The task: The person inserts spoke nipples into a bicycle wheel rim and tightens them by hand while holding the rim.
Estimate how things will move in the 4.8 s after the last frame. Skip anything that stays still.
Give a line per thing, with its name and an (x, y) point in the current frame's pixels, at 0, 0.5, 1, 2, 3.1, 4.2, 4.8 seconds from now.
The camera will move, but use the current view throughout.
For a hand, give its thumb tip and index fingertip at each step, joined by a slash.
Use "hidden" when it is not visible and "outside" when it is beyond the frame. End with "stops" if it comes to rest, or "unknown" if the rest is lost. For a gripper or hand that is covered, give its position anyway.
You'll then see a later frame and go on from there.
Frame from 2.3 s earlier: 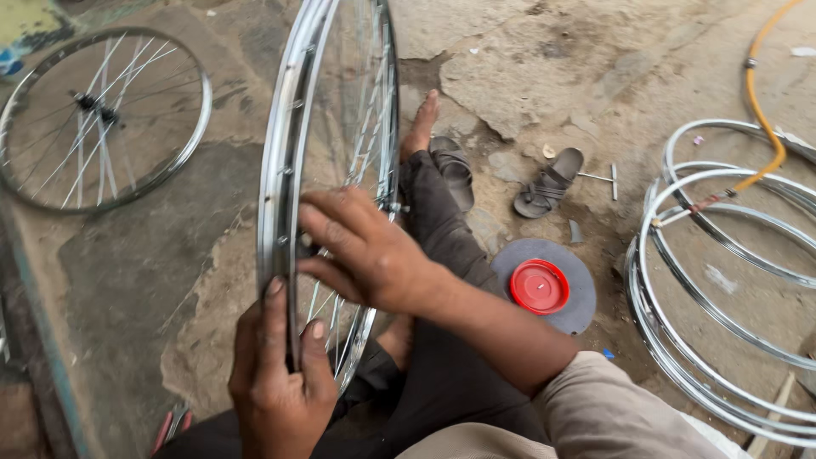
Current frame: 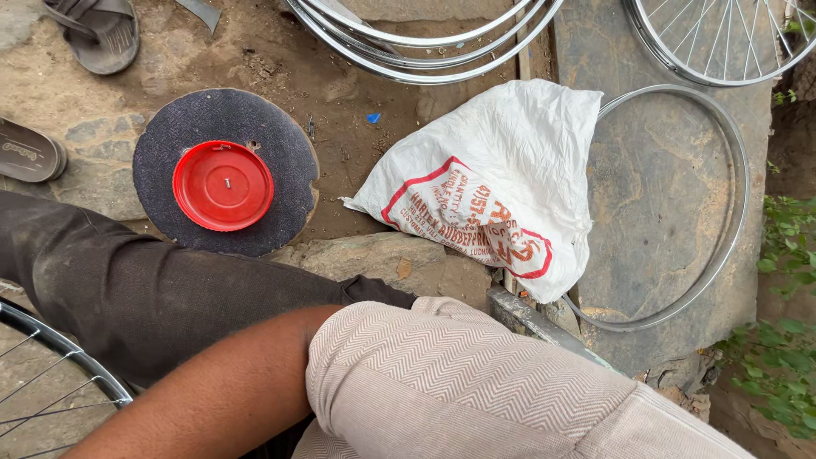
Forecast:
right hand: (167, 353)/(126, 345) (104, 439)/(49, 448) unknown

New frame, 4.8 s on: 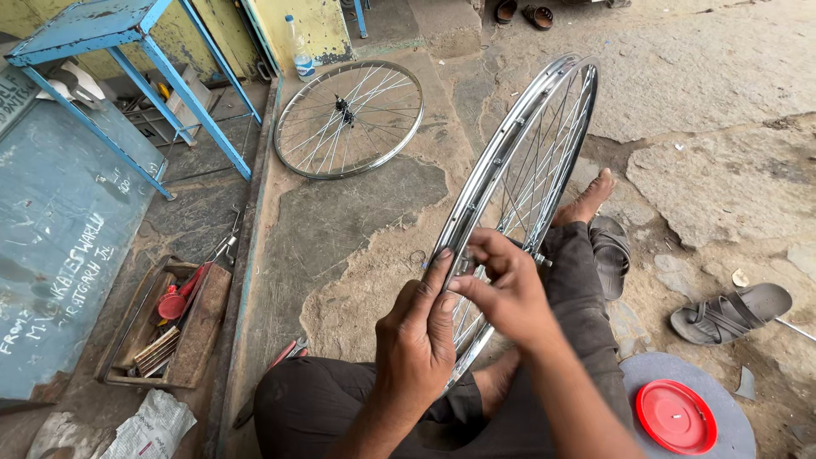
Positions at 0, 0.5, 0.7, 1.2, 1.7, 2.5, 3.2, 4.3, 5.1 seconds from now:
chrome spoked bicycle wheel: (516, 198) (513, 193) (510, 190) (517, 203) (518, 205) (529, 200) (525, 200) (509, 234) (509, 203)
round metal spoke wrench: (464, 265) hidden hidden hidden hidden (503, 265) (496, 242) (441, 252) hidden
left hand: (449, 296)/(444, 253) (461, 303)/(451, 257) (485, 316)/(449, 261) (496, 336)/(466, 282) (496, 342)/(473, 293) (493, 341)/(472, 295) (458, 308)/(445, 274) (414, 278)/(415, 246) (452, 294)/(413, 244)
right hand: (449, 286)/(455, 252) (468, 290)/(472, 242) (494, 284)/(514, 238) (512, 273)/(527, 232) (487, 273)/(518, 255) (527, 273)/(517, 248) (463, 256)/(476, 231) (435, 259)/(445, 223) (480, 289)/(480, 256)

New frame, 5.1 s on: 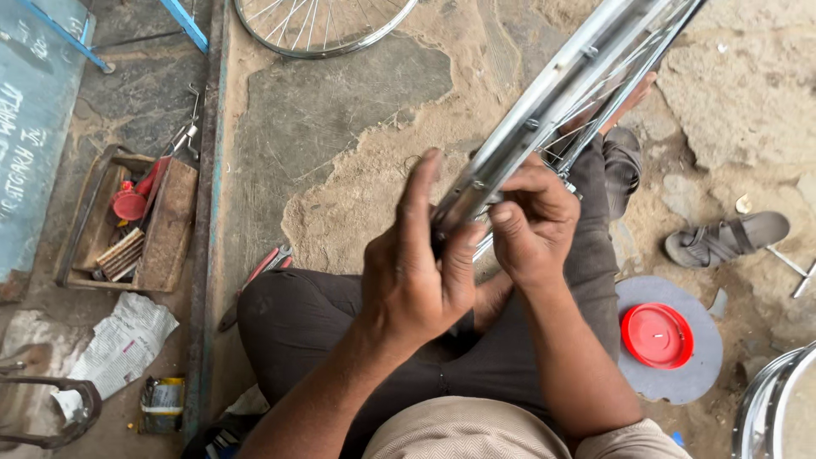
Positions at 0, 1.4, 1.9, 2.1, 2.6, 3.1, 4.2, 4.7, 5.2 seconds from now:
chrome spoked bicycle wheel: (561, 102) (616, 102) (612, 105) (599, 124) (611, 129) (630, 110) (586, 101) (576, 101) (613, 118)
round metal spoke wrench: hidden hidden (583, 153) (526, 191) (504, 206) (557, 215) hidden hidden (606, 125)
left hand: (466, 224)/(417, 155) (499, 252)/(508, 185) (484, 243)/(487, 182) (474, 237)/(479, 187) (472, 241)/(481, 191) (516, 257)/(487, 187) (528, 250)/(472, 178) (523, 244)/(466, 168) (492, 236)/(533, 184)
right hand: (502, 219)/(504, 176) (580, 138)/(588, 106) (605, 160)/(626, 138) (531, 195)/(542, 171) (495, 220)/(515, 177) (554, 232)/(532, 181) (512, 214)/(529, 165) (528, 216)/(522, 168) (607, 117)/(603, 99)

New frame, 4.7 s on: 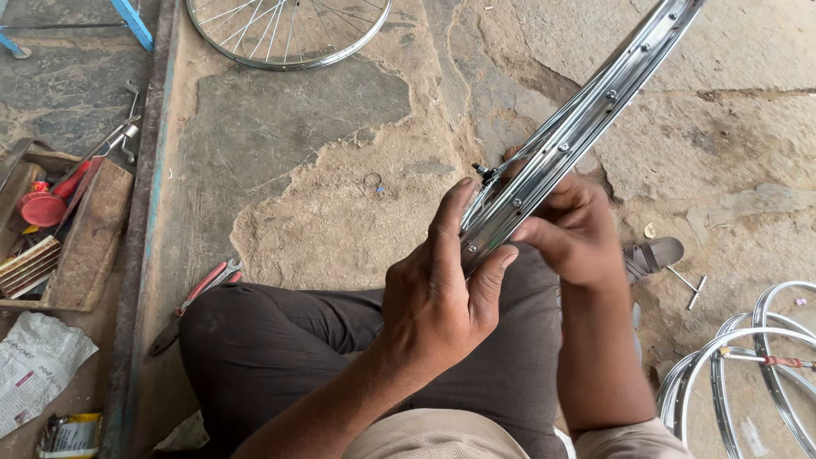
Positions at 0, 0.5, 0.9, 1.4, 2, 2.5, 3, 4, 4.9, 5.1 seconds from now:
chrome spoked bicycle wheel: (567, 128) (588, 145) (570, 164) (570, 168) (582, 157) (585, 141) (594, 131) (636, 150) (603, 146) (567, 136)
round metal spoke wrench: hidden (574, 150) (531, 174) (504, 190) (512, 197) hidden hidden (513, 220) (536, 165) (546, 175)
left hand: (513, 254)/(463, 180) (475, 246)/(522, 198) (494, 222)/(502, 170) (476, 221)/(485, 177) (493, 233)/(498, 183) (523, 255)/(493, 182) (532, 267)/(486, 190) (546, 299)/(508, 225) (475, 288)/(512, 241) (459, 260)/(487, 211)
right hand: (510, 228)/(504, 183) (575, 143)/(572, 127) (541, 185)/(551, 168) (512, 200)/(509, 164) (494, 209)/(513, 185) (504, 228)/(502, 189) (498, 222)/(501, 189) (507, 236)/(523, 210) (553, 164)/(536, 166) (548, 183)/(547, 164)

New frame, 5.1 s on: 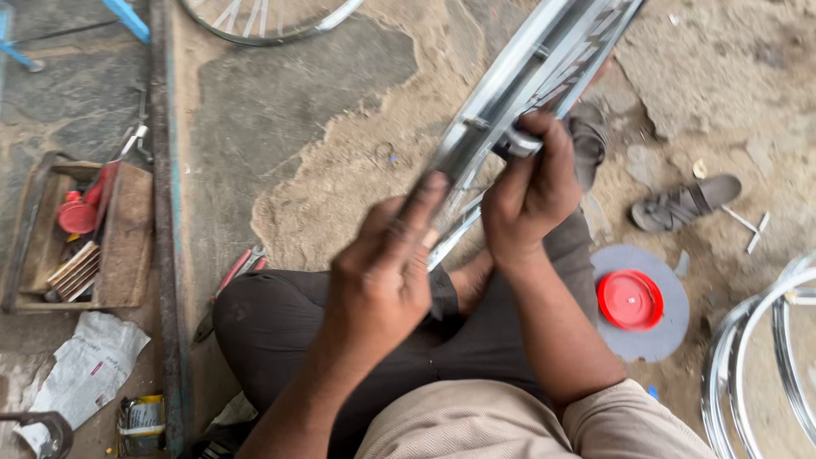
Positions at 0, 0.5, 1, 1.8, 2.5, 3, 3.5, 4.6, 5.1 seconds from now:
chrome spoked bicycle wheel: (523, 96) (503, 132) (501, 131) (502, 101) (511, 105) (516, 119) (523, 137) (520, 112) (520, 114)
round metal spoke wrench: (519, 142) (452, 169) (447, 181) (451, 189) (454, 195) (484, 199) (510, 203) hidden (552, 82)
left hand: (426, 239)/(437, 187) (418, 218)/(416, 166) (423, 217)/(419, 165) (465, 242)/(405, 170) (473, 255)/(423, 185) (497, 262)/(443, 193) (504, 268)/(452, 196) (451, 229)/(457, 153) (462, 185)/(451, 106)
right hand: (523, 150)/(519, 129) (455, 182)/(447, 155) (457, 187)/(449, 156) (467, 219)/(490, 159) (475, 220)/(473, 173) (477, 221)/(495, 178) (505, 198)/(512, 183) (496, 85)/(482, 70) (546, 80)/(553, 55)

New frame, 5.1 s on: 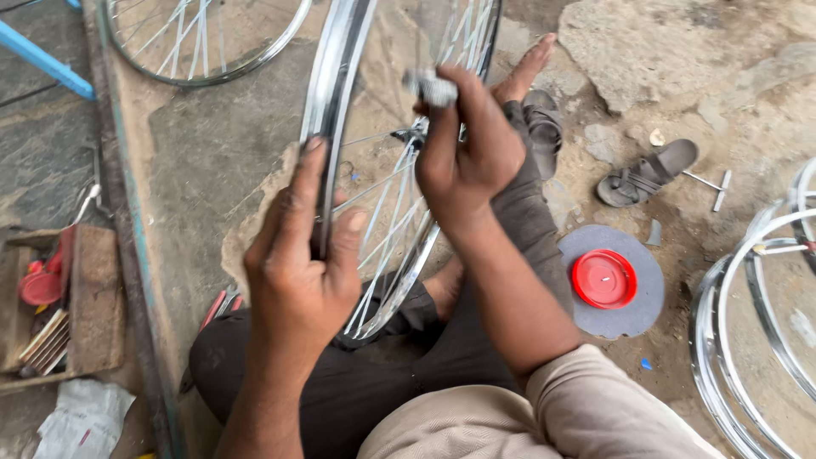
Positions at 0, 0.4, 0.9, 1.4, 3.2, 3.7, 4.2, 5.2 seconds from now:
chrome spoked bicycle wheel: (395, 134) (395, 117) (405, 123) (421, 128) hidden hidden hidden (434, 128)
round metal spoke wrench: (431, 88) (326, 145) (335, 165) (353, 171) hidden (371, 161) (309, 223) (346, 202)
left hand: (359, 214)/(316, 144) (335, 217)/(305, 154) (339, 221)/(307, 161) (349, 224)/(323, 169) unknown
right hand: (427, 86)/(422, 62) (347, 162)/(338, 143) (316, 182)/(302, 128) (357, 184)/(360, 135) (336, 160)/(338, 131) (381, 163)/(394, 142) (327, 252)/(327, 200) (337, 217)/(323, 183)

